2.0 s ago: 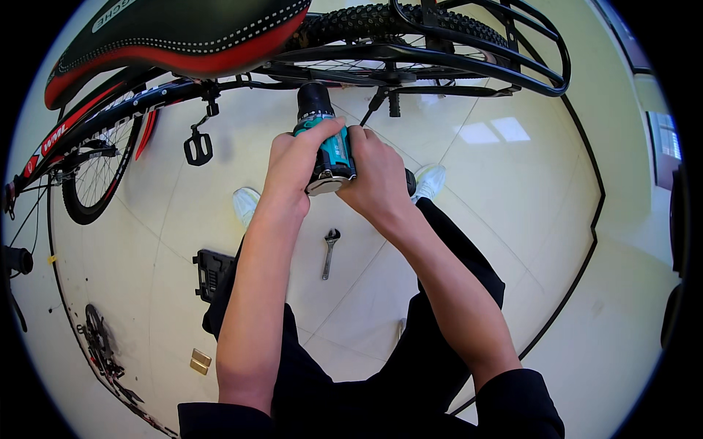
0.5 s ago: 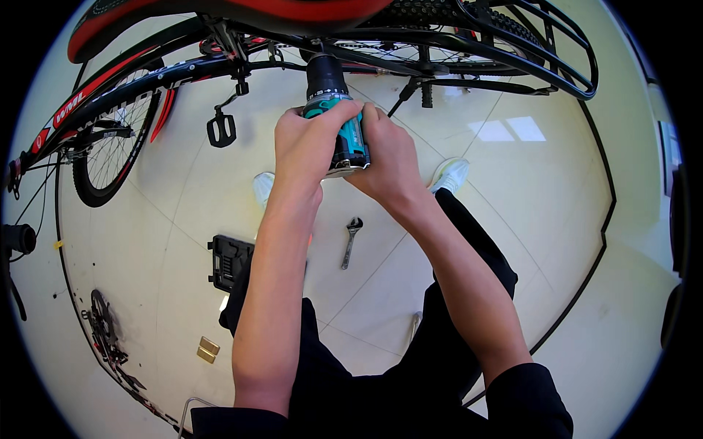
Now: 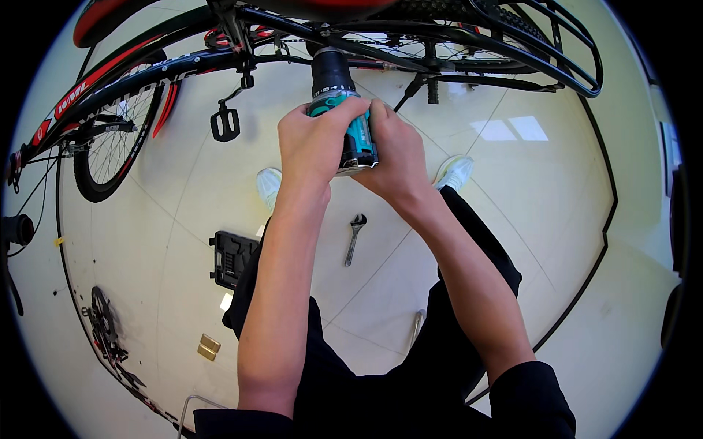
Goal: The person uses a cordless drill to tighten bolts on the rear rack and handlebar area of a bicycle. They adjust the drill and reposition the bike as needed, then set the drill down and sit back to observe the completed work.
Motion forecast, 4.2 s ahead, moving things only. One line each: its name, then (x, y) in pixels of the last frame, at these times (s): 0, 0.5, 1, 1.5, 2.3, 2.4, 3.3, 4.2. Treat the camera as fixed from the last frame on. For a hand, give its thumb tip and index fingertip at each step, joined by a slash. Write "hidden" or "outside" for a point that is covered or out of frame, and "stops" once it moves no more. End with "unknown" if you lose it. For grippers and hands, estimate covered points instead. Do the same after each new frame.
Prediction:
teal and black cordless drill: (347, 121) (347, 120) (349, 120) (345, 122) (352, 108) (354, 111) (350, 118) (351, 103)
right hand: (342, 163)/(368, 121) (338, 165)/(365, 121) (342, 165)/(368, 120) (345, 166)/(363, 120) (346, 152)/(365, 109) (347, 154)/(367, 111) (343, 165)/(363, 117) (338, 148)/(363, 104)

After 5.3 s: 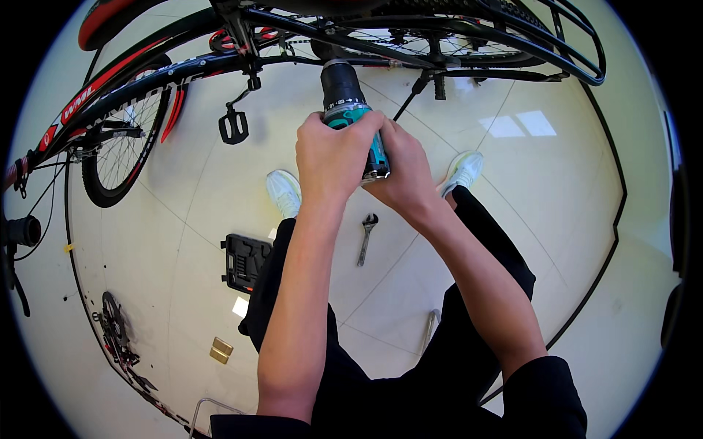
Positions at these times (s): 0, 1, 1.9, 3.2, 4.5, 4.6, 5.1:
left hand: (375, 118)/(351, 123) (375, 115)/(347, 119) (371, 109)/(317, 107) (374, 111)/(338, 109) (357, 111)/(345, 121) stops
right hand: (353, 176)/(369, 127) (353, 171)/(367, 124) (354, 167)/(370, 121) (351, 166)/(366, 118) (358, 160)/(375, 96) (357, 160)/(375, 97) (353, 159)/(366, 124)

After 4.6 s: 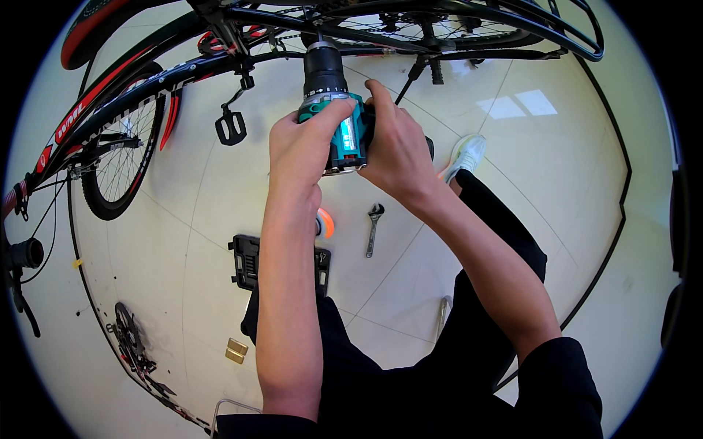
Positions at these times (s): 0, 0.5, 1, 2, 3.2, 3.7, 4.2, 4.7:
left hand: (351, 102)/(340, 112) (355, 104)/(338, 110) (357, 101)/(310, 113) (355, 101)/(330, 112) (347, 102)/(332, 110) (342, 99)/(329, 107) (336, 95)/(326, 106) (348, 96)/(330, 106)
right hand: (357, 151)/(369, 85) (353, 150)/(363, 114) (349, 155)/(359, 120) (349, 156)/(353, 117) (349, 154)/(355, 115) (360, 117)/(351, 116) (357, 118)/(355, 113) (374, 146)/(370, 113)

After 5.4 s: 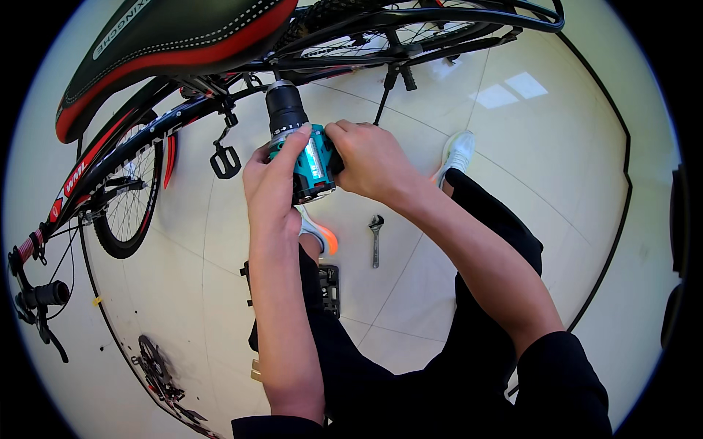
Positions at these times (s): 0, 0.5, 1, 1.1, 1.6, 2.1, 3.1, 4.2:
right hand: (342, 169)/(336, 143) (342, 169)/(337, 142) (343, 157)/(330, 131) (338, 146)/(330, 129) (357, 170)/(338, 131) (342, 166)/(339, 140) (335, 168)/(336, 142) (336, 169)/(337, 144)

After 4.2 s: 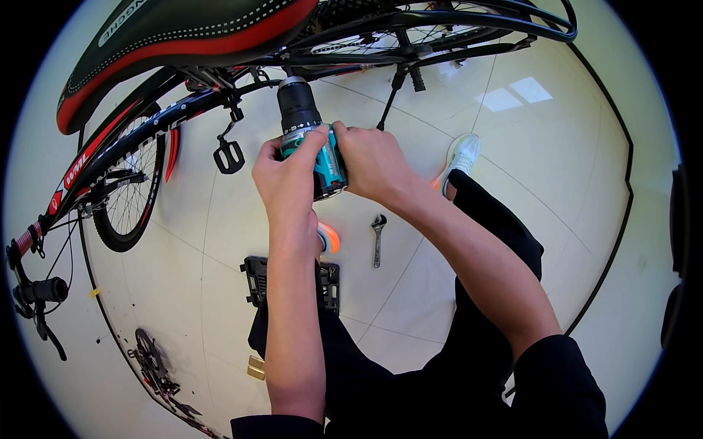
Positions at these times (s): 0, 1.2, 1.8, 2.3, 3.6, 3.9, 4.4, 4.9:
teal and black cordless drill: (322, 153) (325, 153) (351, 181) (525, 316) (524, 320) (516, 320) (515, 324) (514, 329)
black and red bicycle with rear rack: (222, 83) (222, 83) (222, 83) (222, 83) (197, 106) stops
left hand: (323, 127)/(301, 137) (326, 128)/(305, 139) (323, 165)/(330, 190) (72, 314)/(84, 274) (70, 288)/(77, 281) (60, 274)/(70, 267) (55, 277)/(72, 263) (37, 273)/(57, 250)
right hand: (343, 168)/(345, 143) (346, 175)/(346, 144) (371, 215)/(361, 191) (504, 341)/(494, 317) (517, 337)/(505, 320) (509, 335)/(497, 320) (508, 340)/(497, 325) (502, 345)/(491, 331)

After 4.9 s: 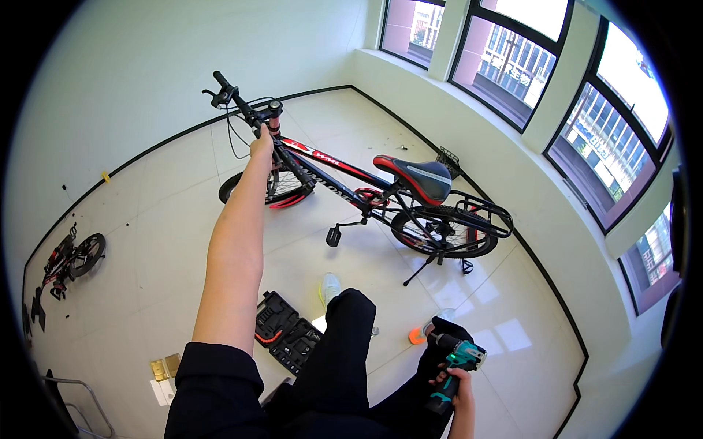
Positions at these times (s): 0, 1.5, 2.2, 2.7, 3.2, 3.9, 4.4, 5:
teal and black cordless drill: (458, 360) (447, 357) (435, 355) (417, 347) (296, 228) (239, 154) (238, 150) (237, 143)
black and red bicycle with rear rack: (370, 200) (369, 199) (361, 187) stops
left hand: (260, 125)/(270, 143) (273, 144)/(275, 153) (309, 311)/(310, 314) (319, 351)/(307, 343) (333, 377)/(325, 366) stops
right hand: (449, 369)/(441, 366) (439, 363)/(431, 361) (427, 364)/(419, 360) (404, 360)/(404, 359) (316, 246)/(320, 221) (258, 170)/(263, 165) (257, 164)/(262, 159) (247, 165)/(259, 155)

